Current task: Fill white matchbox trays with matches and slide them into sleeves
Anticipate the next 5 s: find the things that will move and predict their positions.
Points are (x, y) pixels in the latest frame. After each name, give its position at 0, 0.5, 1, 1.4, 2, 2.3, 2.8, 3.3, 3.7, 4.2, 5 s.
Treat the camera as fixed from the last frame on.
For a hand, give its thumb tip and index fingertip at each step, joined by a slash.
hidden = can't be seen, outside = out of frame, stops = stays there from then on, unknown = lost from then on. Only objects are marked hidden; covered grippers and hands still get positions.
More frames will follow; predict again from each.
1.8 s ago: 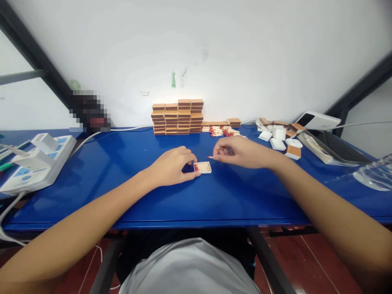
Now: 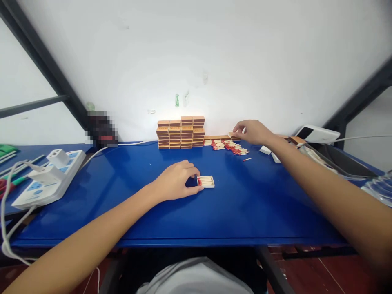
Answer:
white matchbox tray filled with matches: (206, 181) (206, 181) (200, 174) (200, 174) (201, 170) (201, 170) (196, 173) (195, 173) hidden hidden hidden
orange matchbox sleeve: (235, 135) (234, 134) (221, 169) (215, 170) (216, 167) (212, 168) (202, 170) (199, 171) (192, 139) (191, 127) (187, 128)
left hand: (203, 188)/(199, 181) (203, 189)/(200, 180) (198, 181)/(195, 175) (198, 179)/(197, 175) (198, 176)/(198, 170) (199, 176)/(198, 169) (203, 182)/(198, 164) (205, 182)/(200, 165) (191, 145)/(189, 138) (195, 129)/(197, 127) (181, 161)/(181, 162)
right hand: (233, 135)/(234, 135) (231, 136)/(239, 132) (219, 177)/(219, 169) (215, 178)/(216, 172) (214, 175)/(214, 168) (211, 176)/(212, 168) (205, 165)/(203, 175) (201, 171)/(193, 175) (213, 151)/(211, 146) (221, 143)/(221, 149) (258, 150)/(264, 152)

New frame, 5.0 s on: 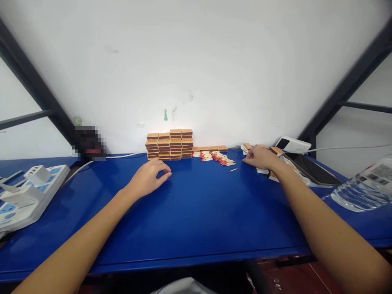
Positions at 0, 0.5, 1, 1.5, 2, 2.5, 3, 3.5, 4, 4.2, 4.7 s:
white matchbox tray: (248, 160) (201, 195) (204, 197) (192, 194) stops
red-tipped match: (233, 170) (233, 170) (233, 170) (231, 167) (228, 168) (227, 170) (193, 194) (195, 195) hidden hidden hidden
left hand: (170, 173)/(170, 175) (193, 199)/(193, 179) (201, 215)/(201, 202) (191, 200)/(190, 193) (190, 199)/(193, 187) (190, 199)/(193, 184) (190, 197)/(195, 177) stops
right hand: (244, 160)/(249, 162) (209, 194)/(208, 196) (233, 172)/(233, 167) (231, 168)/(235, 167) (227, 168)/(232, 169) (225, 171)/(229, 171) (193, 193)/(195, 195) (198, 192)/(199, 195) (227, 168)/(233, 167) stops

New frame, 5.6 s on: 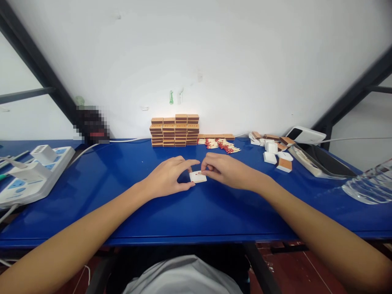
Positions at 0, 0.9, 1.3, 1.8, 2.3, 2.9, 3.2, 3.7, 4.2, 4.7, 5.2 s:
red-tipped match: hidden hidden hidden (235, 153) (234, 154) (228, 156) (199, 175) hidden hidden hidden hidden
right hand: (203, 171)/(205, 173) (201, 176)/(203, 179) (236, 151)/(235, 153) (236, 153)/(237, 154) (234, 155)/(238, 157) (227, 155)/(230, 158) (201, 174)/(203, 176) (233, 152)/(236, 153) (232, 153)/(234, 153) (232, 153)/(233, 153) (233, 155)/(238, 154)

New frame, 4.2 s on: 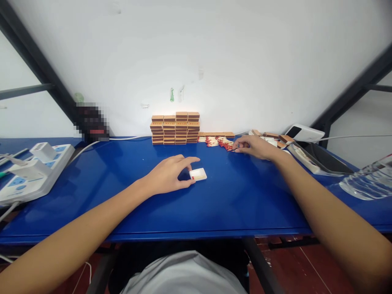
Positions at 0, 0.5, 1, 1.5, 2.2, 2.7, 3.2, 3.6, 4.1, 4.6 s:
red-tipped match: (236, 150) (234, 151) (235, 151) (231, 153) (201, 175) (200, 176) hidden hidden hidden hidden
right hand: (232, 151)/(234, 150) (232, 151)/(233, 151) (233, 153)/(237, 152) (227, 154)/(232, 155) (203, 173)/(204, 173) (204, 171)/(206, 173) (237, 151)/(240, 152) (234, 154)/(236, 153) (234, 158)/(237, 158) (233, 159)/(235, 159)

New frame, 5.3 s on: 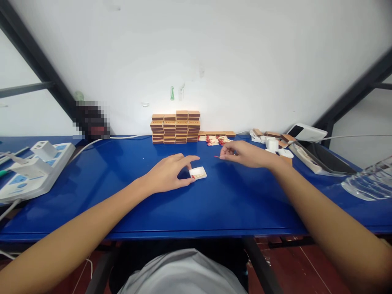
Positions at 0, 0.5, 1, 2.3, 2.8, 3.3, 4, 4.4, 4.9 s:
red-tipped match: hidden hidden (232, 152) (222, 153) (198, 173) (198, 174) hidden hidden hidden
red-tipped match: hidden hidden hidden hidden hidden hidden (234, 147) (234, 148) (208, 160)
right hand: (218, 158)/(222, 160) (210, 162)/(213, 165) (230, 154)/(235, 154) (227, 151)/(228, 153) (204, 169)/(202, 169) (204, 169)/(205, 171) (238, 146)/(238, 147) (237, 147)/(239, 149) (210, 160)/(212, 162)

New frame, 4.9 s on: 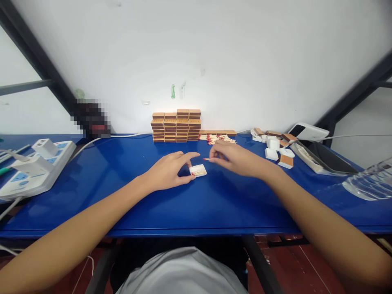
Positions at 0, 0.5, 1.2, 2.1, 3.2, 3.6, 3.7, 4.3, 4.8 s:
red-tipped match: hidden hidden (229, 149) (210, 154) hidden hidden hidden hidden hidden
right hand: (210, 159)/(212, 161) (220, 152)/(220, 154) (231, 149)/(235, 150) (214, 153)/(216, 157) (219, 151)/(220, 153) (231, 149)/(231, 151) (231, 149)/(232, 151) (234, 147)/(236, 149) (229, 148)/(231, 151)

